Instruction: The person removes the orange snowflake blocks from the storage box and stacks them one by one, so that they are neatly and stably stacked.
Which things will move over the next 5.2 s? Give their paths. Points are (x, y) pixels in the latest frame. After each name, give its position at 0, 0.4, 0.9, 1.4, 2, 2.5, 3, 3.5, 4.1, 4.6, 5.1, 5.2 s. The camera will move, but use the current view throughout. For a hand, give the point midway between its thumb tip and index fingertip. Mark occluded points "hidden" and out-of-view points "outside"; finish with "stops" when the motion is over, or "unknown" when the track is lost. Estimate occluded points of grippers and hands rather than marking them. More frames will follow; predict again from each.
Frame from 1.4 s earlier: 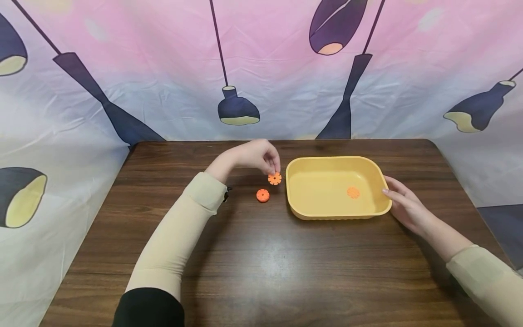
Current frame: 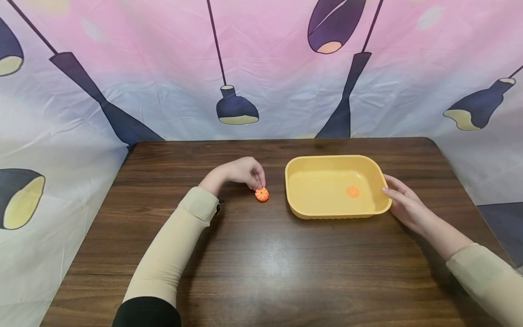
orange snowflake block: (353, 192) (353, 192) (353, 192) (353, 192) (353, 192) (353, 192) (353, 192) (353, 192) (352, 192) (349, 196) (345, 195) (342, 194)
left hand: (254, 187) (255, 184) (273, 172) (302, 166) (333, 174) (341, 185) (345, 189) (351, 188) (347, 193) (343, 197) (341, 194) (338, 192)

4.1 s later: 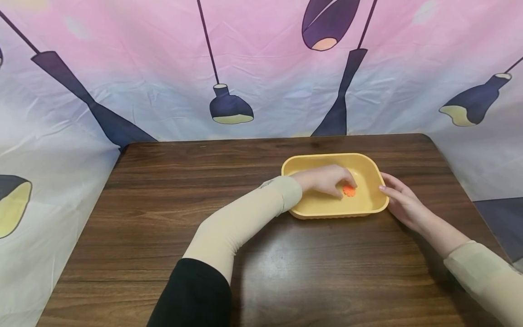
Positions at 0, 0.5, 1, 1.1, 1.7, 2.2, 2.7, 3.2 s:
orange snowflake block: (349, 191) (346, 196) (342, 194) (339, 193) (317, 175) (275, 171) (260, 184) (257, 190)
left hand: (344, 192) (340, 196) (337, 193) (335, 191) (313, 171) (270, 166) (253, 179) (250, 185)

